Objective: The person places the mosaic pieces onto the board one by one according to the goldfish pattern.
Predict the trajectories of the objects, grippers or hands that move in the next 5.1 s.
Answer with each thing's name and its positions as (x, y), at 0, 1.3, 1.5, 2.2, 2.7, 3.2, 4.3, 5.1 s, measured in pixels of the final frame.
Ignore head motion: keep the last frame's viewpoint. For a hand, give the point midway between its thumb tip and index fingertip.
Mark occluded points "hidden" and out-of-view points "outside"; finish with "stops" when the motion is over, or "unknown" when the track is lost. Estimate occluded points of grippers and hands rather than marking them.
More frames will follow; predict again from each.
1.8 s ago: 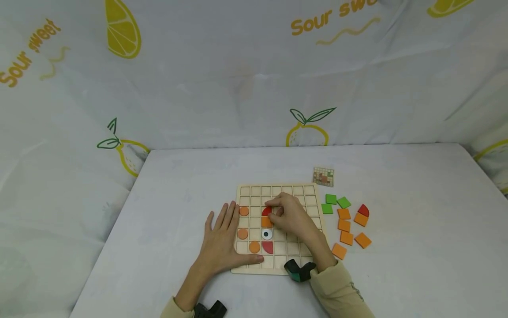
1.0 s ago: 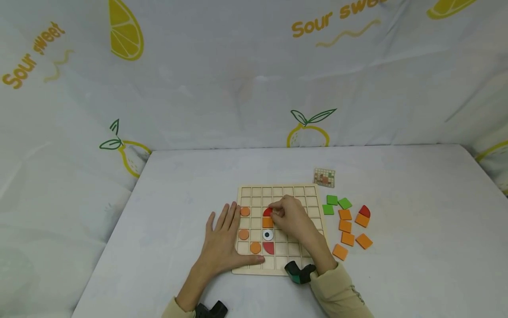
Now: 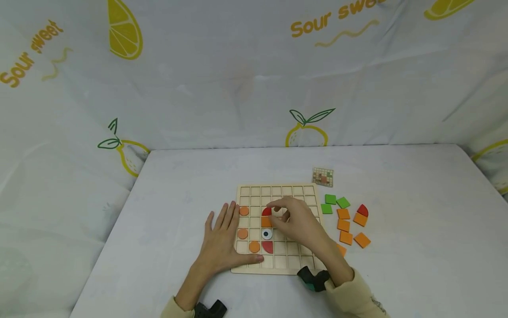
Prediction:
orange square tile: (341, 250) (338, 249) (338, 249) (339, 249) (336, 241) (325, 233) (287, 220) (278, 217)
right hand: (275, 215) (339, 251) (340, 254) (343, 255) (338, 246) (329, 237) (291, 224) (282, 220)

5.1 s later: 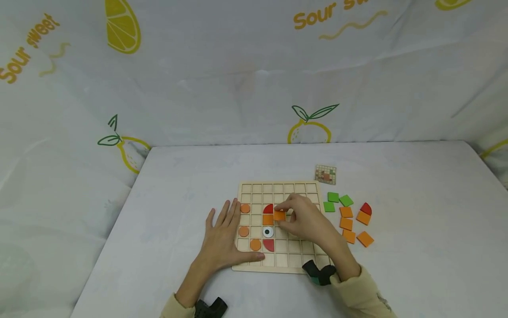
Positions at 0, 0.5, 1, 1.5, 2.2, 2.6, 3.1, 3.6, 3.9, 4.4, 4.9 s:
right hand: (283, 218) (284, 221) (284, 222) (283, 223) (289, 219) (312, 217) (328, 217) (343, 215) (347, 215) (344, 218) (343, 217)

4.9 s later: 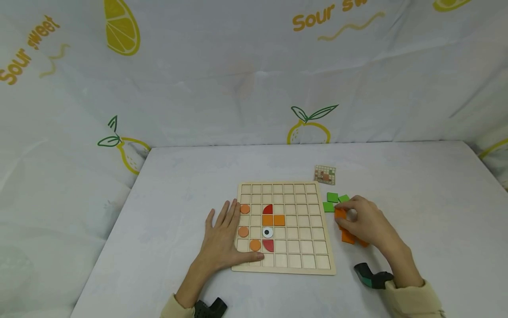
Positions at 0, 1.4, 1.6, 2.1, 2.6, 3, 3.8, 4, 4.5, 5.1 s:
orange square tile: (341, 214) (323, 213) (314, 215) (290, 223) (280, 227) (279, 231) stops
right hand: (342, 217) (325, 216) (316, 219) (291, 228) (282, 230) (280, 233) stops

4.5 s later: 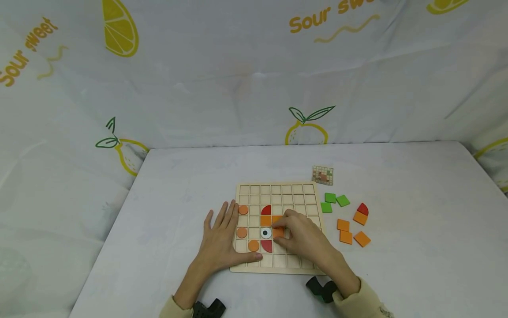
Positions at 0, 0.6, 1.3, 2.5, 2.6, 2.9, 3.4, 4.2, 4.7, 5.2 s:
orange square tile: (343, 225) (343, 225) (343, 225) (343, 225) (343, 225) (343, 225) (343, 224) (338, 223) (333, 220) (315, 224)
right hand: (280, 236) (280, 236) (280, 236) (326, 225) (328, 225) (341, 224) (343, 227) (341, 228) (334, 224) (317, 229)

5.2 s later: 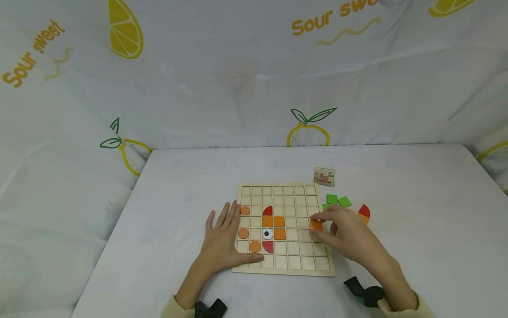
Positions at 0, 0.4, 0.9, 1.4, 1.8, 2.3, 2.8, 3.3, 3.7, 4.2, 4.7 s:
orange square tile: (316, 225) (302, 228) (287, 236) (283, 241) (281, 244) (281, 247) stops
right hand: (318, 230) (304, 232) (289, 239) (284, 244) (283, 246) (283, 250) (282, 250) (283, 250) (283, 249) (302, 240) (329, 241)

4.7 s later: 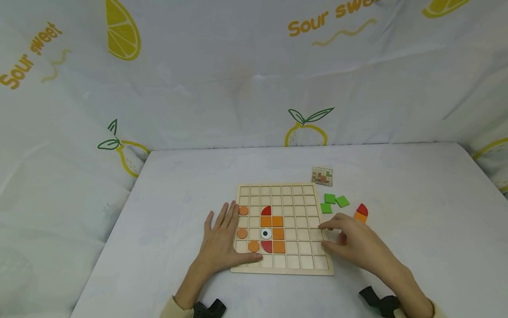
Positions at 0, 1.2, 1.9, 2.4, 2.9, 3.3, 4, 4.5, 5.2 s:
orange square tile: hidden (345, 239) (336, 232) (315, 225) (294, 217) (291, 217) stops
right hand: (327, 240) (346, 244) (336, 236) (316, 229) (295, 221) stops

